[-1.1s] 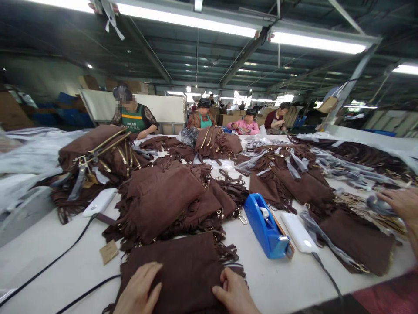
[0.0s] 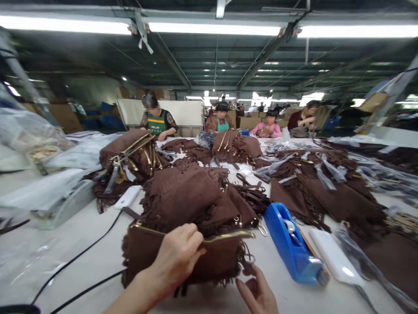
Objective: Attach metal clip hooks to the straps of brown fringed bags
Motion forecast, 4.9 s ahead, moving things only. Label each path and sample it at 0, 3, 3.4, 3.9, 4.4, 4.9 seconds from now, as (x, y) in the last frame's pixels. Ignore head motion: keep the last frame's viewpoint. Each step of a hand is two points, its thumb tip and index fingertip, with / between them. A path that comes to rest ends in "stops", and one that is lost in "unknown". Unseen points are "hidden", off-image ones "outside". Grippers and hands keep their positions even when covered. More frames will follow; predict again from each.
brown fringed bag: (186, 253) (181, 273) stops
brown strap with metal clip hook: hidden (263, 262) (263, 268) (269, 273) (292, 287) (274, 285)
brown strap with metal clip hook: hidden (252, 259) (246, 263) (243, 260) (264, 242) (258, 246)
left hand: (201, 243)/(197, 250) (239, 300)/(243, 295) (263, 278)/(255, 283) (258, 267)/(253, 273) (269, 251)/(266, 255) (268, 300)/outside
right hand: (238, 278)/(240, 266) (269, 307)/outside outside (266, 289)/(253, 279) (297, 308)/(287, 294) (266, 301)/(255, 271)

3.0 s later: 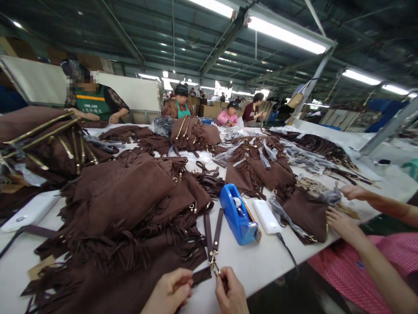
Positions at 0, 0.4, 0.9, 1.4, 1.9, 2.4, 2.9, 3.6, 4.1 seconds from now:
brown strap with metal clip hook: (217, 240) (216, 246) (219, 249) (236, 254) (221, 259) (211, 265) (191, 301) (187, 304) (186, 303)
brown strap with metal clip hook: (209, 240) (203, 246) (199, 244) (219, 222) (214, 227) stops
left hand: (191, 284)/(196, 277) (215, 255)/(209, 262) (210, 247)/(206, 253) (220, 229)/(218, 234) (213, 276)/(206, 294) (190, 270)/(188, 292) (184, 283)/(186, 298) (184, 291)/(186, 295) (181, 291)/(185, 294)
right hand: (220, 277)/(220, 284) (217, 295)/(211, 293) (216, 264)/(204, 260) (239, 270)/(231, 263) (216, 275)/(206, 252) (203, 277)/(194, 262) (190, 297)/outside (191, 312)/(183, 299) (193, 308)/(184, 302)

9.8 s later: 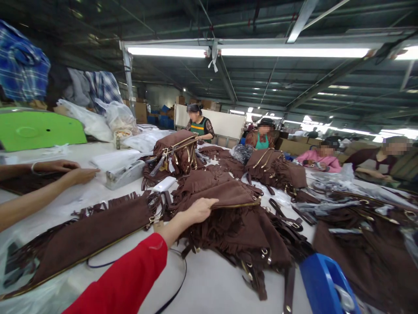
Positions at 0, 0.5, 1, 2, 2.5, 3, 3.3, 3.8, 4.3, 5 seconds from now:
brown fringed bag: (219, 197) (208, 234) (218, 247) (183, 249) (191, 279) (191, 279) (191, 279) (191, 279) (191, 279) (184, 279)
brown strap with metal clip hook: (289, 288) (289, 288) (289, 288) (289, 288) (286, 290) outside outside outside outside outside
left hand: (207, 212)/(219, 203) (207, 226)/(219, 214) (216, 230)/(222, 219) unknown

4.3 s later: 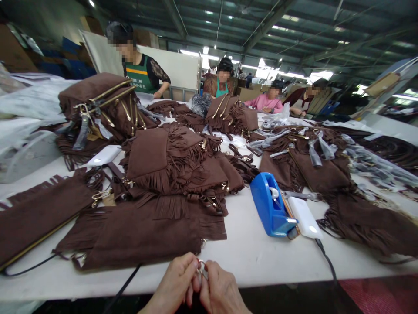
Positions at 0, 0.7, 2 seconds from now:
brown strap with metal clip hook: (202, 273) (219, 251) (204, 236)
left hand: (197, 257)/(198, 272) (196, 239)/(201, 238) (199, 233)/(199, 238)
right hand: (209, 272)/(203, 271) (221, 253)/(216, 251) (206, 239)/(204, 242)

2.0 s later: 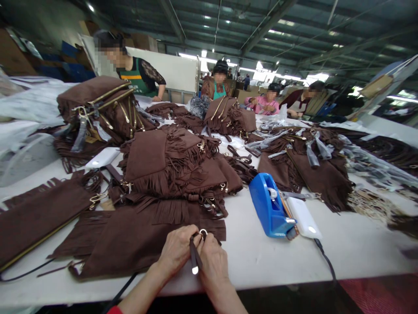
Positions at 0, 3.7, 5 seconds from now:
brown fringed bag: (140, 237) (48, 206) (48, 206)
brown fringed bag: (162, 157) (212, 211) (195, 238)
brown strap with metal clip hook: (203, 237) (96, 189) (96, 189)
left hand: (198, 234)/(198, 240) (174, 225)/(193, 216) (208, 274)/(216, 253)

